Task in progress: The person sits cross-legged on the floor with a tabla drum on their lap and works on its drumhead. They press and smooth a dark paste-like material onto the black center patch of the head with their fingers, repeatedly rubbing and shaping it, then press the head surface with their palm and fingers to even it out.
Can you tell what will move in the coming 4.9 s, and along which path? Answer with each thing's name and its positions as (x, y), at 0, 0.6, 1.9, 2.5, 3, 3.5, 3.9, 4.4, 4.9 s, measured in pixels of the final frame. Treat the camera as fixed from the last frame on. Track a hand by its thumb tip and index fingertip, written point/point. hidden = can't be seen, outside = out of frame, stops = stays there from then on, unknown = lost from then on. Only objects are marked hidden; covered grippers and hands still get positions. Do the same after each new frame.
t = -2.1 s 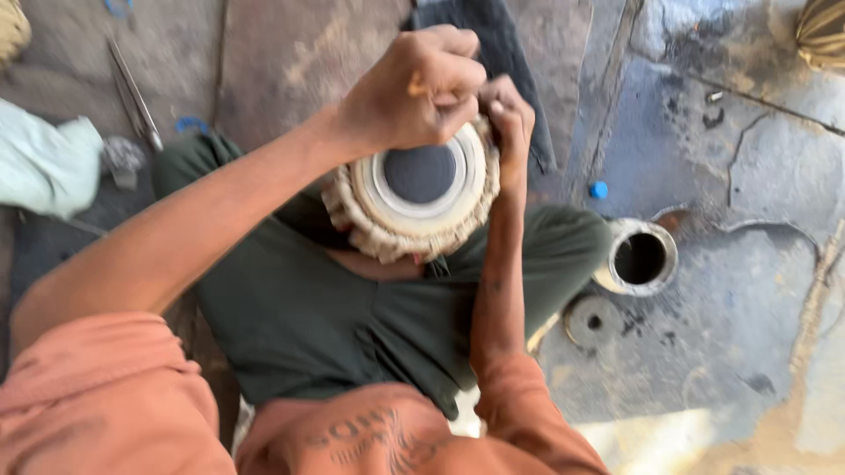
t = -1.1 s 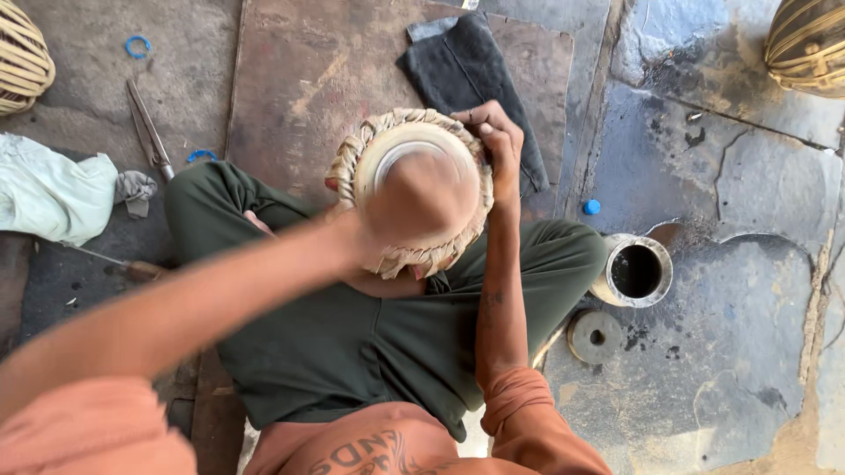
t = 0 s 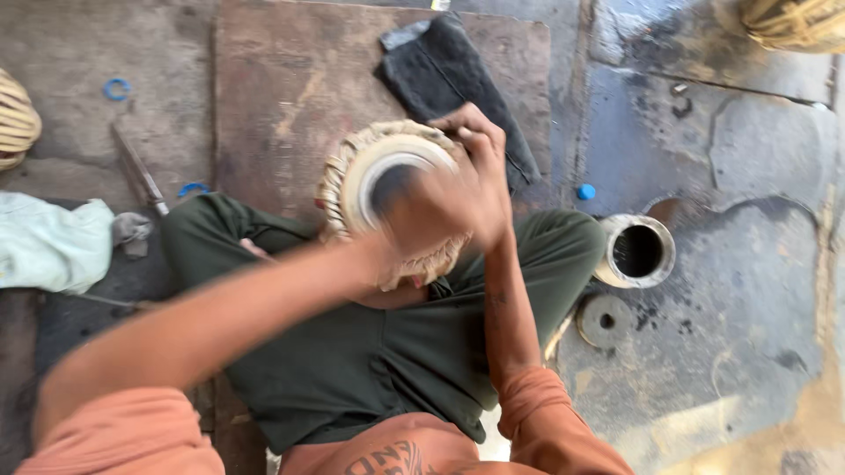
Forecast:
tabla drum: (399, 198) (424, 190) (442, 205) (441, 195) (447, 183) (457, 162) (451, 166) (441, 200) (428, 205)
smooth black polishing stone: hidden hidden (408, 153) hidden hidden hidden hidden (481, 122) (494, 125)
left hand: (464, 203)/(463, 206) (453, 115)/(452, 124) (376, 217)/(366, 201) (396, 212)/(379, 168) (406, 189)/(380, 155) (400, 168)/(386, 137) (399, 161)/(392, 132) (393, 247)/(374, 234) (409, 273)/(380, 265)
right hand: (463, 140)/(440, 139) (490, 119)/(472, 111) (416, 154)/(411, 111) (437, 143)/(429, 127) unknown

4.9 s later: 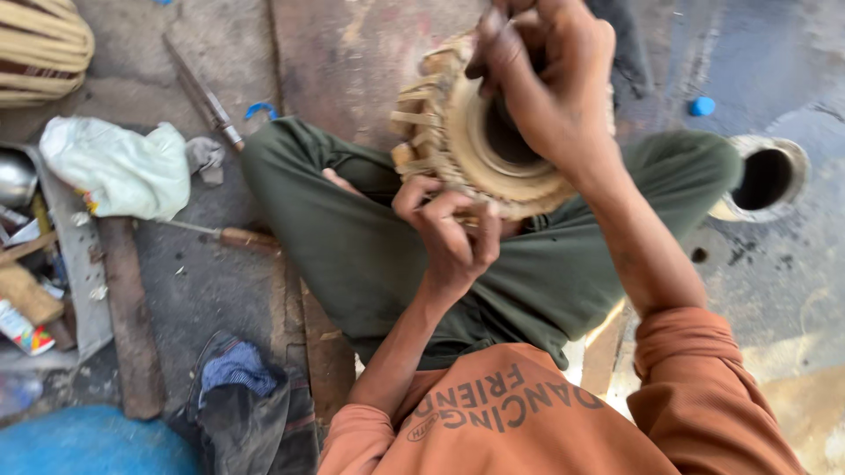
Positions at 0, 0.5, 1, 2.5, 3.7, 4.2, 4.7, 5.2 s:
tabla drum: (512, 125) (534, 114) (500, 126) (509, 132) (474, 136) (470, 133) stops
smooth black polishing stone: (629, 25) (641, 28) (652, 30) hidden (510, 294) stops
dark denim cloth: (629, 46) (629, 46) (629, 46) (629, 46) (547, 23) (573, 32) (614, 45) (614, 45)
left hand: (488, 203)/(458, 194) (471, 161)/(430, 114) (438, 164)/(409, 123) (488, 242)/(472, 174) (553, 197)/(591, 118) (578, 213)/(605, 100) (547, 183)/(573, 70) (550, 254)/(570, 160)
right hand: (518, 27)/(514, 31) (520, 108)/(527, 94) (678, 26)/(658, 37) (477, 296)/(482, 288) (541, 63)/(548, 37) unknown

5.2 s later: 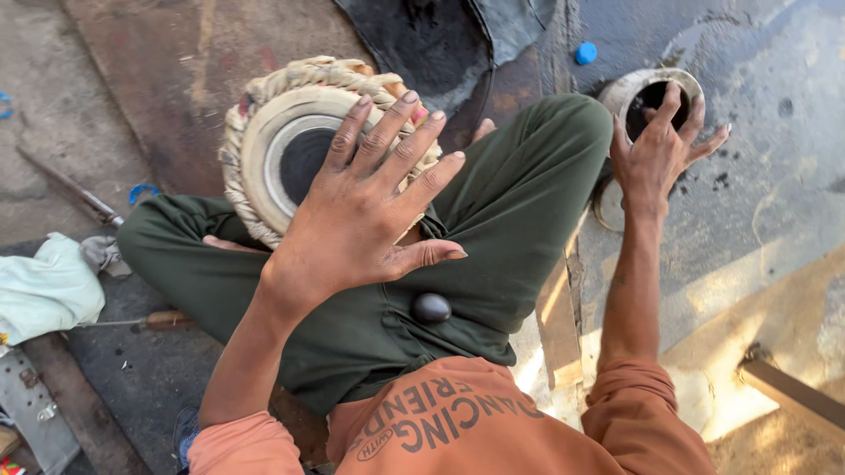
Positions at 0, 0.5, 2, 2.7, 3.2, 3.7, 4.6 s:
tabla drum: (327, 161) (331, 161) (343, 163) (347, 163) (346, 167) (345, 165) (342, 162)
left hand: (460, 254)/(453, 155) (393, 165)/(352, 73) (402, 164)/(376, 90) (404, 163)/(379, 93) (403, 173)/(376, 105) (403, 164)/(378, 96) (399, 162)/(371, 94)
right hand: (613, 121)/(677, 88) (671, 73)/(734, 62) (459, 11)/outside (450, 27)/outside (420, 56)/(428, 25) unknown

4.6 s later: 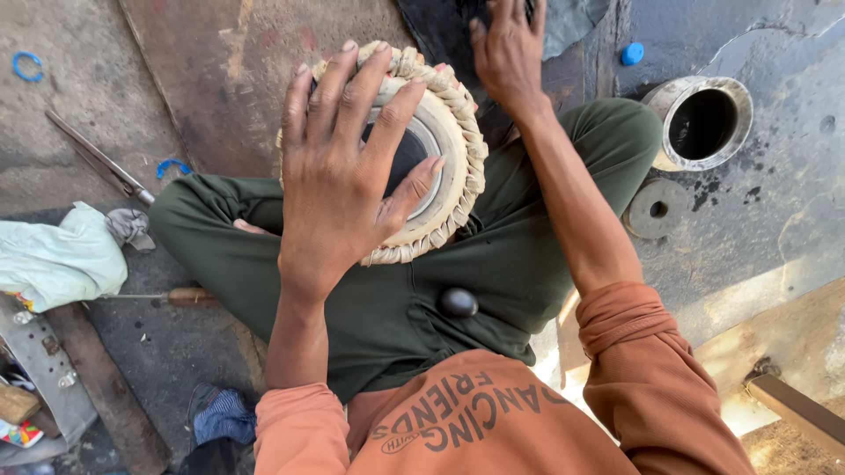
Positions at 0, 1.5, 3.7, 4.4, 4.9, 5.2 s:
tabla drum: (383, 153) (385, 149) (422, 158) (398, 163) stops
left hand: (438, 156)/(417, 85) (434, 143)/(412, 74) (410, 116)/(393, 56) (382, 120)/(363, 60) (377, 131)/(357, 71) (381, 129)/(359, 72)
right hand: (471, 14)/outside outside unknown

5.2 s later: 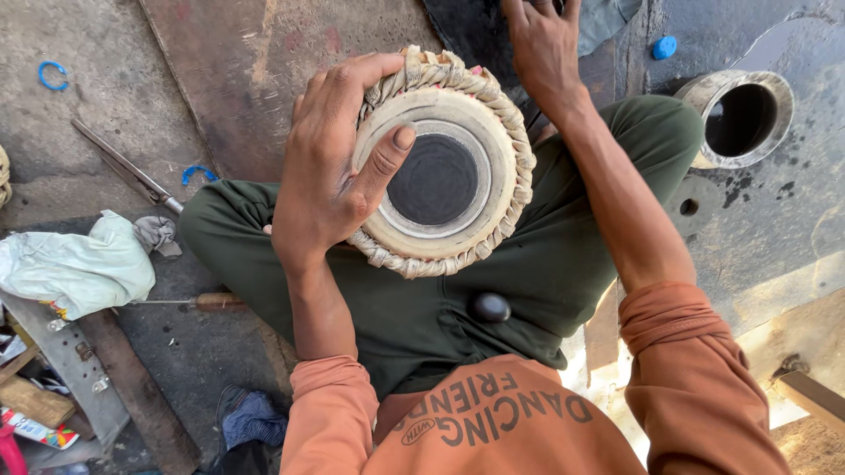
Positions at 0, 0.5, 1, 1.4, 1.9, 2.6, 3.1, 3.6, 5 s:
tabla drum: (430, 169) (435, 175) (439, 177) (438, 171) (439, 156) (442, 153) (458, 156) (468, 159) (471, 161)
small dab of black paste: hidden hidden hidden hidden hidden outside (475, 159) (473, 170) (491, 170)
left hand: (413, 134)/(389, 75) (436, 94)/(392, 74) (418, 98)/(399, 88) (423, 87)/(401, 76) (419, 62)/(404, 60) (422, 62)/(409, 56) (424, 59)/(428, 45) (427, 61)/(422, 58) (446, 68)/(430, 61)

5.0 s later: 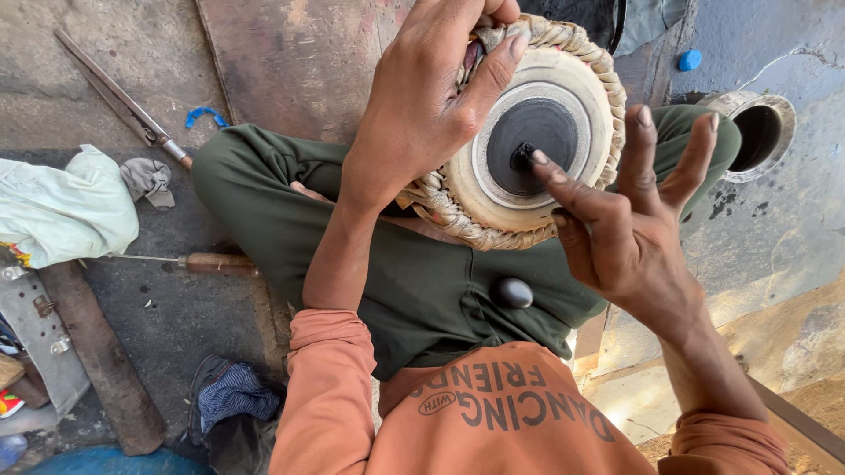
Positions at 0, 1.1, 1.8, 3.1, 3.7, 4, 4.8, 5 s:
left hand: (516, 42)/(499, 31) (510, 64)/(485, 34) (510, 64)/(484, 32) (515, 57)/(474, 2) (513, 64)/(473, 17) stops
right hand: (564, 195)/(554, 168) (554, 192)/(540, 173) (551, 188)/(541, 170) (550, 191)/(525, 158) (556, 198)/(523, 165) (555, 191)/(533, 163) (562, 181)/(540, 159) (547, 196)/(530, 171)

